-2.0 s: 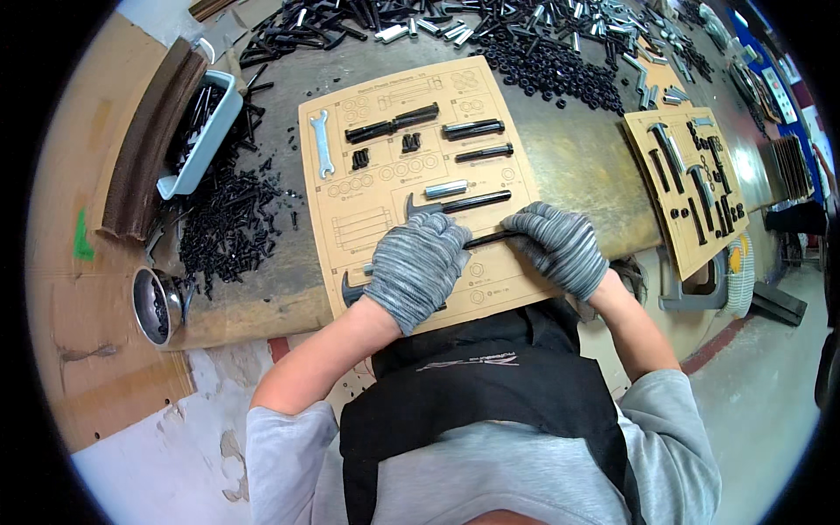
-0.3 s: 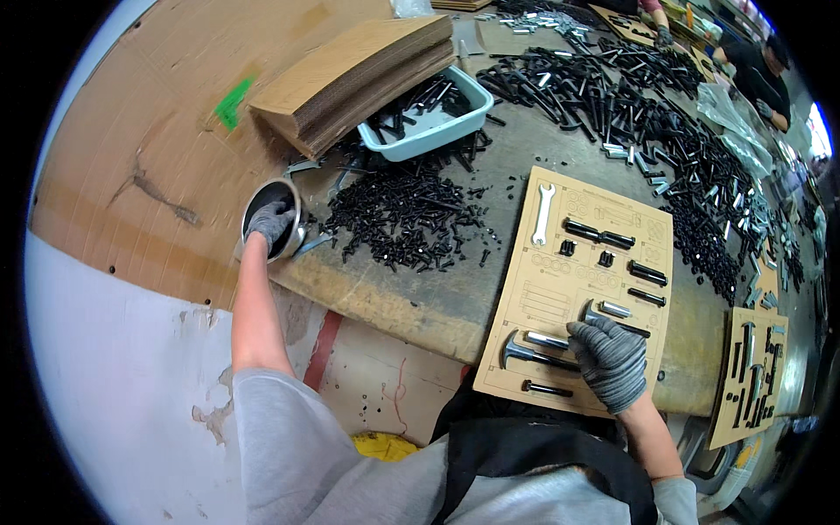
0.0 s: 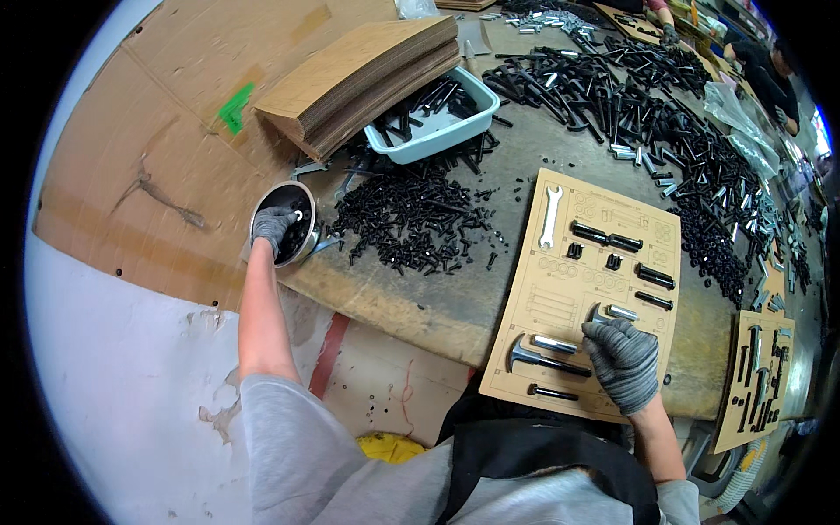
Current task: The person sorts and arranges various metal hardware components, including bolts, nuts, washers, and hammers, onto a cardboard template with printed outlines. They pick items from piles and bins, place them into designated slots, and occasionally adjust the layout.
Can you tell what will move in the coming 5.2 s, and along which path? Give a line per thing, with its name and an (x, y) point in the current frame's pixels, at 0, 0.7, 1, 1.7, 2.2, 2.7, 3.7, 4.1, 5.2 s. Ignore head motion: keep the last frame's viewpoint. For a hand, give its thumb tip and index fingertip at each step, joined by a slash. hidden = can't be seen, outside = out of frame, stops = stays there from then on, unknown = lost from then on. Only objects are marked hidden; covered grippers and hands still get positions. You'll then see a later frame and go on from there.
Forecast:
left hand: (295, 217)/(293, 214) (597, 269)/(597, 267) (603, 272)/(604, 266) (579, 278)/(579, 263) (574, 278)/(574, 272) (580, 188)/(577, 181) (575, 287)/(580, 271) (584, 295)/(593, 277) (367, 171)/(368, 158)
right hand: (589, 343)/(589, 330) (609, 281)/(610, 267) (607, 268)/(608, 264) (623, 292)/(626, 284) (605, 306)/(608, 284) (630, 289)/(633, 270) (597, 302)/(601, 280) (611, 308)/(613, 287) (662, 282)/(661, 264)

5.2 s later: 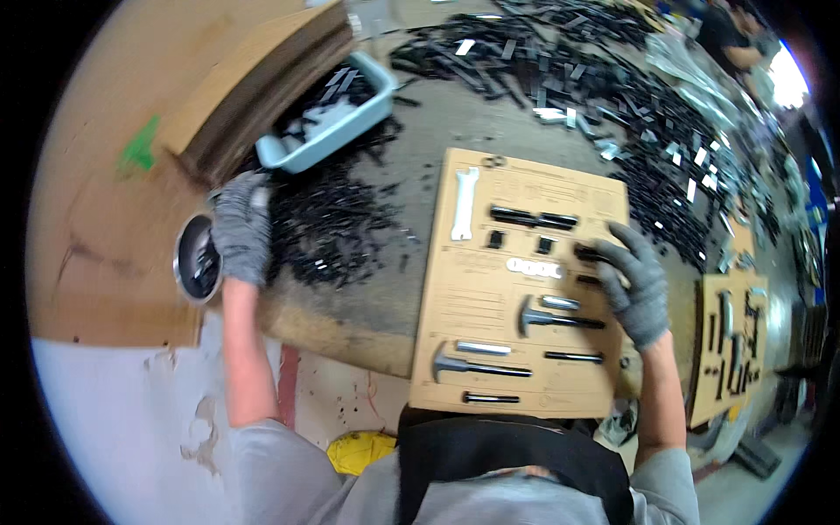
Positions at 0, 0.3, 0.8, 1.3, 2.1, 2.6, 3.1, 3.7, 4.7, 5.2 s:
left hand: (260, 191)/(261, 176) (214, 256)/(211, 250) (217, 242)/(219, 244) (301, 174)/(302, 167) (206, 207)/(205, 207) (277, 213)/(275, 194) (423, 192)/(423, 170) (491, 221)/(477, 209) (493, 188)/(488, 164) (492, 189)/(488, 172)
right hand: (606, 266)/(602, 245) (600, 283)/(594, 269) (585, 295)/(579, 282) (576, 261)/(569, 243) (517, 164)/(519, 164) (499, 215)/(496, 198) (518, 185)/(515, 178) (515, 220)/(514, 207) (518, 181)/(515, 172) (515, 192)/(518, 187)

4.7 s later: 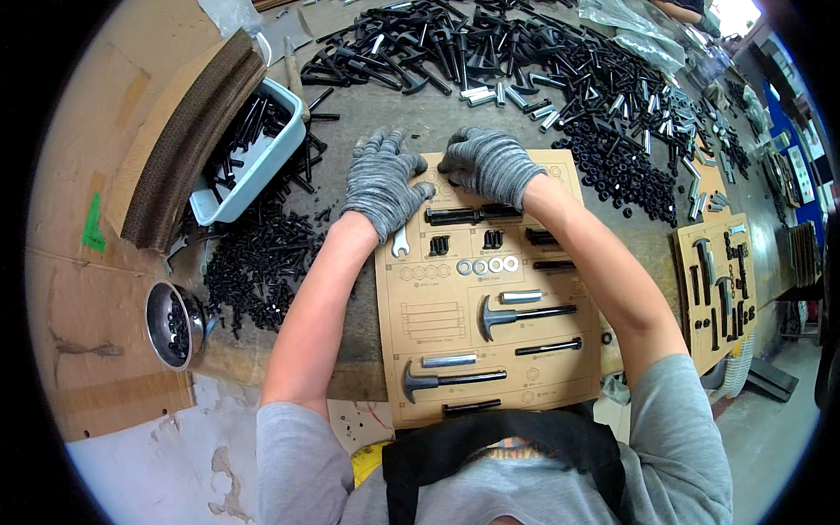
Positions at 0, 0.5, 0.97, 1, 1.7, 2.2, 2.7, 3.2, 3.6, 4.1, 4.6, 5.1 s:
left hand: (427, 188)/(417, 163) (426, 189)/(419, 171) (434, 187)/(428, 175) (436, 186)/(429, 174) (570, 217)/(577, 187) (605, 274)/(607, 252) (622, 276)/(621, 262) (580, 261)/(584, 235) (351, 297)/(346, 273) (311, 319)/(308, 308) stops
right hand: (452, 173)/(447, 164) (451, 187)/(454, 179) (446, 184)/(452, 177) (447, 183)/(453, 177) (616, 228)/(613, 206) (637, 306)/(638, 284) (640, 284)/(646, 271) (628, 278)/(628, 266) (635, 277)/(633, 264) (543, 378)/(546, 363) (526, 402)/(530, 384) (643, 290)/(647, 282)

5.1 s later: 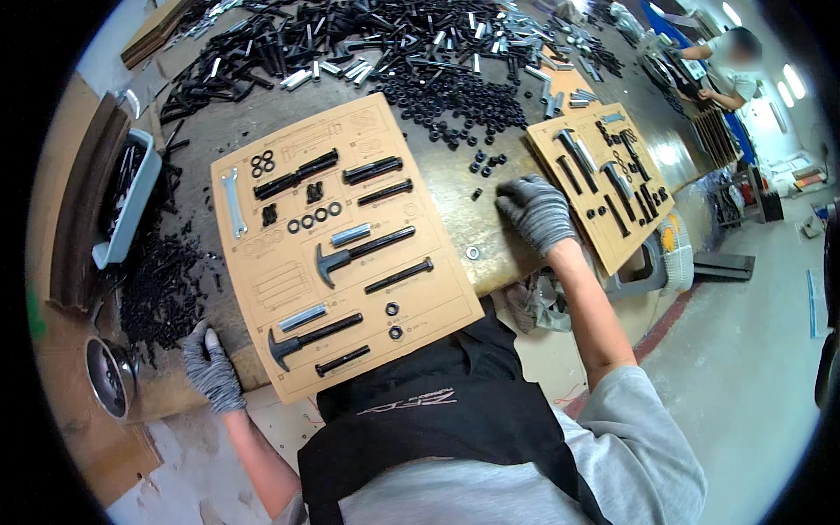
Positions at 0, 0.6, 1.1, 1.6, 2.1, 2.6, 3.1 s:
black lock nut: (501, 192) (404, 215) stops
pair of black nuts: hidden hidden hidden (498, 171) (360, 149) stops
left hand: (208, 332)/(204, 324) (207, 338)/(203, 331) (206, 336)/(202, 329) (209, 338)/(205, 329) (211, 338)/(208, 331) (211, 340)/(206, 332) (189, 307)/(184, 296)
right hand: (503, 197)/(507, 189) (408, 221)/(407, 210) (499, 179)/(495, 162) (499, 174)/(500, 166) (373, 152)/(364, 144) (413, 193)/(414, 180) (499, 170)/(498, 154)

